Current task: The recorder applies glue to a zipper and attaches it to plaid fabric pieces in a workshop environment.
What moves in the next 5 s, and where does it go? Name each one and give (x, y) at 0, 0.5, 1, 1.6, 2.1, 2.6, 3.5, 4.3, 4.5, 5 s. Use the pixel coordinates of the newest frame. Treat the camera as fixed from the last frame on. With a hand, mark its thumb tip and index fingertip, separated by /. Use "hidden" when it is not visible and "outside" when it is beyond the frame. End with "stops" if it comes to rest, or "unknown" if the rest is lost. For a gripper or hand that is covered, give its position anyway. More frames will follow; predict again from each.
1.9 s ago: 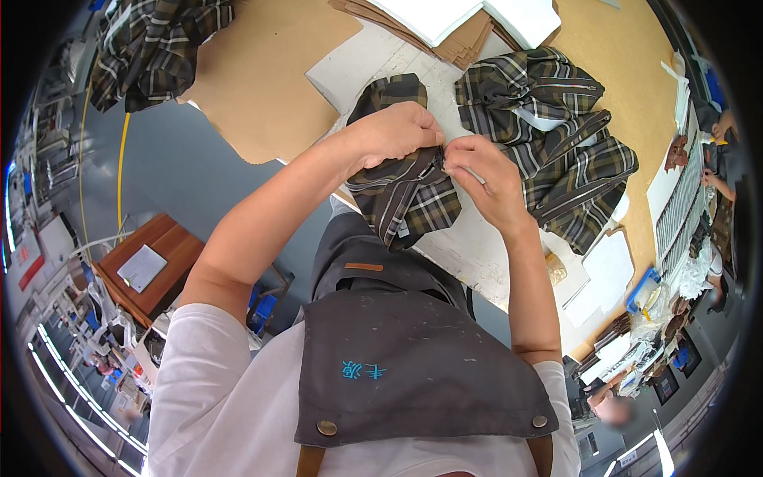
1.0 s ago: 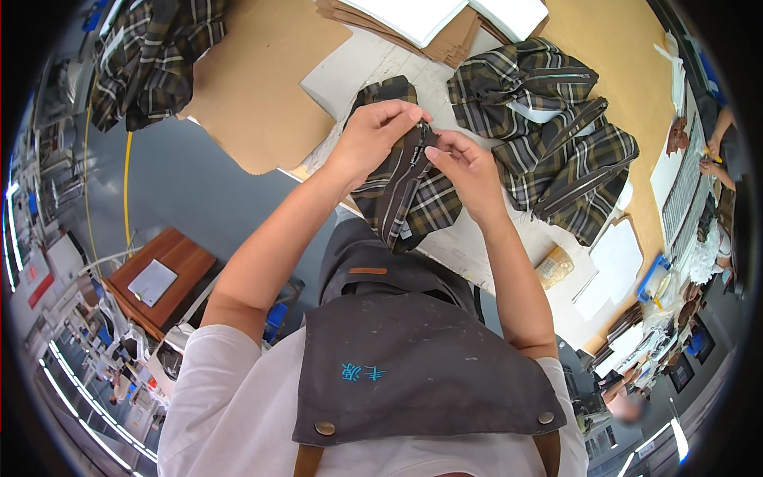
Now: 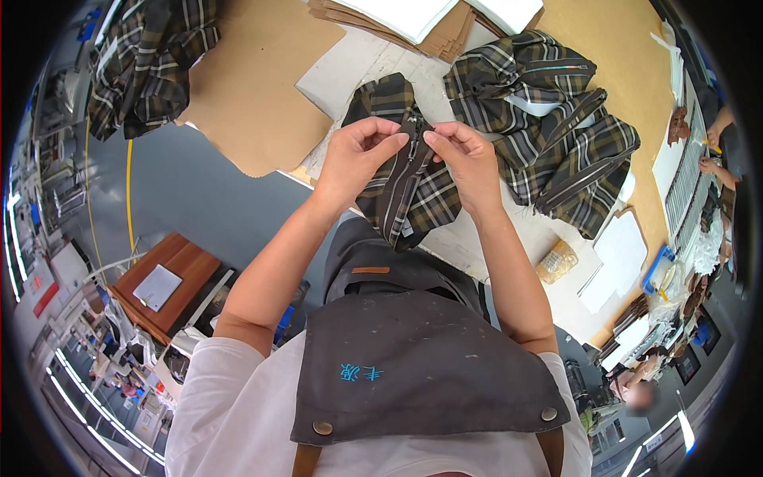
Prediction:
plaid fabric piece with zipper: (403, 176) (406, 173) (407, 175) (407, 172) (407, 169) (408, 162) (488, 202) (573, 217) (555, 178) (531, 116)
left hand: (403, 137)/(402, 134) (407, 129)/(412, 124) (414, 121)/(424, 121) (419, 120)/(421, 129) (412, 116)/(418, 113) (393, 154)/(377, 157) (473, 139)/(466, 139) (538, 87)/(529, 84) (515, 48)/(505, 48) (499, 15)/(491, 15)
right hand: (428, 136)/(427, 130) (434, 135)/(433, 119) (437, 136)/(439, 129) (440, 144)/(440, 136) (441, 132)/(441, 126) (443, 151)/(448, 136) (443, 241)/(441, 223) (539, 235)/(545, 222) (503, 213)/(509, 201) (461, 179)/(474, 171)

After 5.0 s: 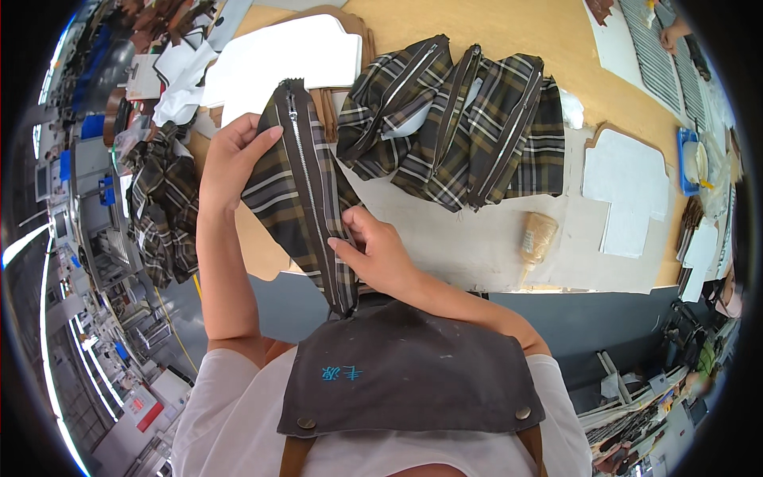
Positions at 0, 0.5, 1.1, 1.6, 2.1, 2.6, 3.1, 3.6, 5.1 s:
plaid fabric piece with zipper: (305, 193) (331, 146) (382, 105) (383, 104) (377, 100) stops
plaid fabric piece with zipper: hidden hidden hidden hidden (154, 216) (182, 235) (199, 220) (194, 236) (229, 238)
left hand: (277, 131)/(276, 133) (302, 75)/(303, 78) (380, 52)/(378, 52) (362, 71)/(351, 53) (170, 208)/(150, 216) (212, 254)/(203, 250) (161, 184)/(163, 189) (168, 182)/(170, 188) (227, 250)/(235, 244)
right hand: (333, 242)/(345, 229) (365, 207)/(378, 195) (387, 149)/(399, 141) (387, 133)/(401, 124) (424, 139)/(433, 120) (221, 220)/(231, 206) (189, 182)/(195, 148) (184, 195)/(191, 187) (239, 247)/(242, 240)

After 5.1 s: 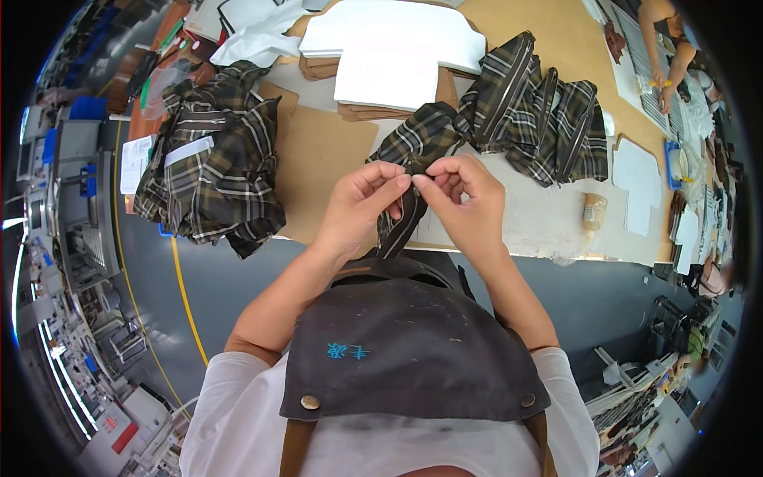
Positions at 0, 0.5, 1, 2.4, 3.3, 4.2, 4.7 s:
plaid fabric piece with zipper: (411, 167) (416, 178) (420, 174) (443, 173) (448, 170) (454, 167) (451, 155)
left hand: (402, 182)/(409, 178) (414, 176)/(419, 179) (414, 181)/(411, 170) (448, 173)/(450, 169) (455, 173)/(450, 171) stops
right hand: (429, 177)/(439, 168) (438, 181)/(439, 182) (437, 183)/(440, 182) (466, 164)/(465, 166) (477, 157)/(473, 160) (479, 164)/(477, 156) (479, 156)/(481, 157)

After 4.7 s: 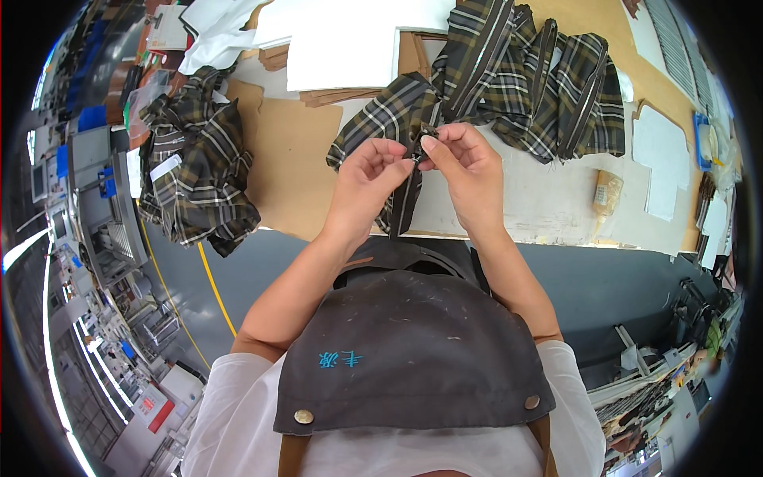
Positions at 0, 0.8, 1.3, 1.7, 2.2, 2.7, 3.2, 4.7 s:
plaid fabric piece with zipper: (396, 143) (396, 146) (395, 144) (395, 144) (395, 143) (395, 144) (395, 143) (385, 154)
left hand: (405, 166)/(403, 154) (409, 160)/(408, 155) (407, 156)/(405, 146) (406, 154)/(403, 147) (407, 151)/(404, 148) (410, 151)/(407, 147) (411, 156)/(403, 152) (385, 140)/(387, 142)
right hand: (428, 142)/(434, 142) (435, 148)/(431, 136) (432, 150)/(437, 142) (431, 148)/(433, 145) (429, 147)/(432, 143) (429, 143)/(429, 143) (425, 136)/(428, 135) (412, 140)/(413, 139)

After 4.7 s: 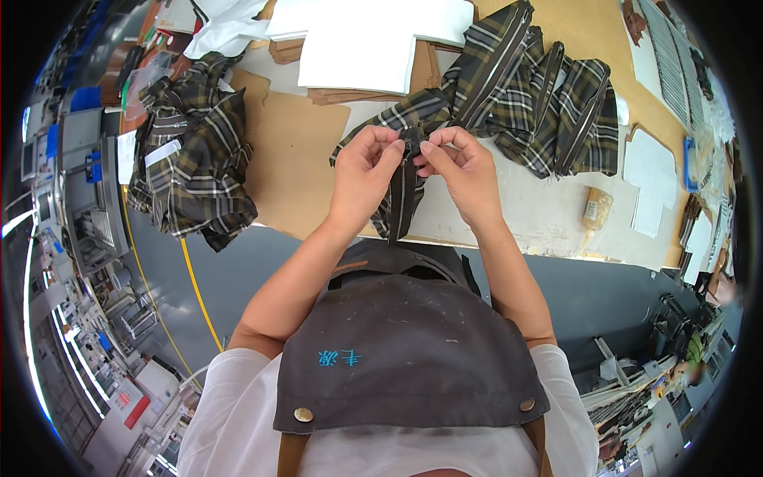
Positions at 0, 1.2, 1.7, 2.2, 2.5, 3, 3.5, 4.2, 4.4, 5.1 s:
plaid fabric piece with zipper: (398, 157) (413, 152) (410, 148) (404, 150) (407, 151) (407, 161) stops
glue bottle with nozzle: (597, 210) (597, 210) (597, 210) (597, 210) (597, 210) (613, 210) (533, 107) (503, 100) (503, 103) (509, 100)
left hand: (400, 144)/(400, 146) (424, 142)/(426, 141) (422, 141)/(421, 141) (421, 146)/(416, 151) (416, 143)/(412, 149) (418, 146)/(415, 149) (434, 146)/(430, 148) (437, 141)/(431, 146) stops
right hand: (426, 146)/(427, 145) (440, 134)/(441, 132) (440, 134)/(442, 128) (440, 139)/(441, 128) (574, 168)/(580, 163) (612, 203)/(615, 197) (561, 117)/(544, 76) (492, 116)/(514, 70) (491, 116)/(520, 67) (493, 114)/(531, 65)

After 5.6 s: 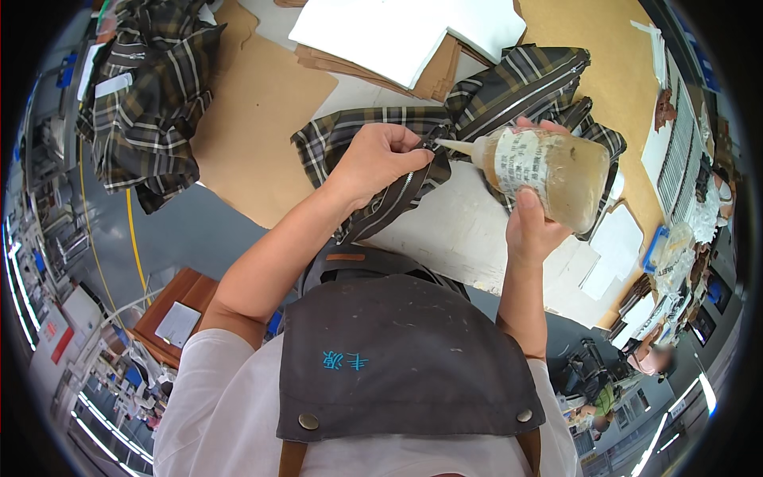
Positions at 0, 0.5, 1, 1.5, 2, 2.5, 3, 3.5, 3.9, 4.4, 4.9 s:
plaid fabric piece with zipper: (384, 168) (385, 169) (384, 168) (383, 166) (384, 168) (384, 167) (384, 167) (380, 170) (378, 179) stops
glue bottle with nozzle: (542, 171) (542, 171) (542, 171) (683, 228) (553, 179) (547, 176) (549, 175) (630, 255) (522, 251) (515, 247) (502, 247)
left hand: (429, 157)/(419, 160) (429, 159)/(420, 162) (430, 159)/(420, 163) (429, 160)/(417, 163) (426, 164)/(419, 164) (426, 165)/(418, 166) (426, 165)/(416, 165) (420, 161)/(415, 161) (410, 160)/(401, 155) (405, 161)/(398, 156) (402, 160)/(399, 157)

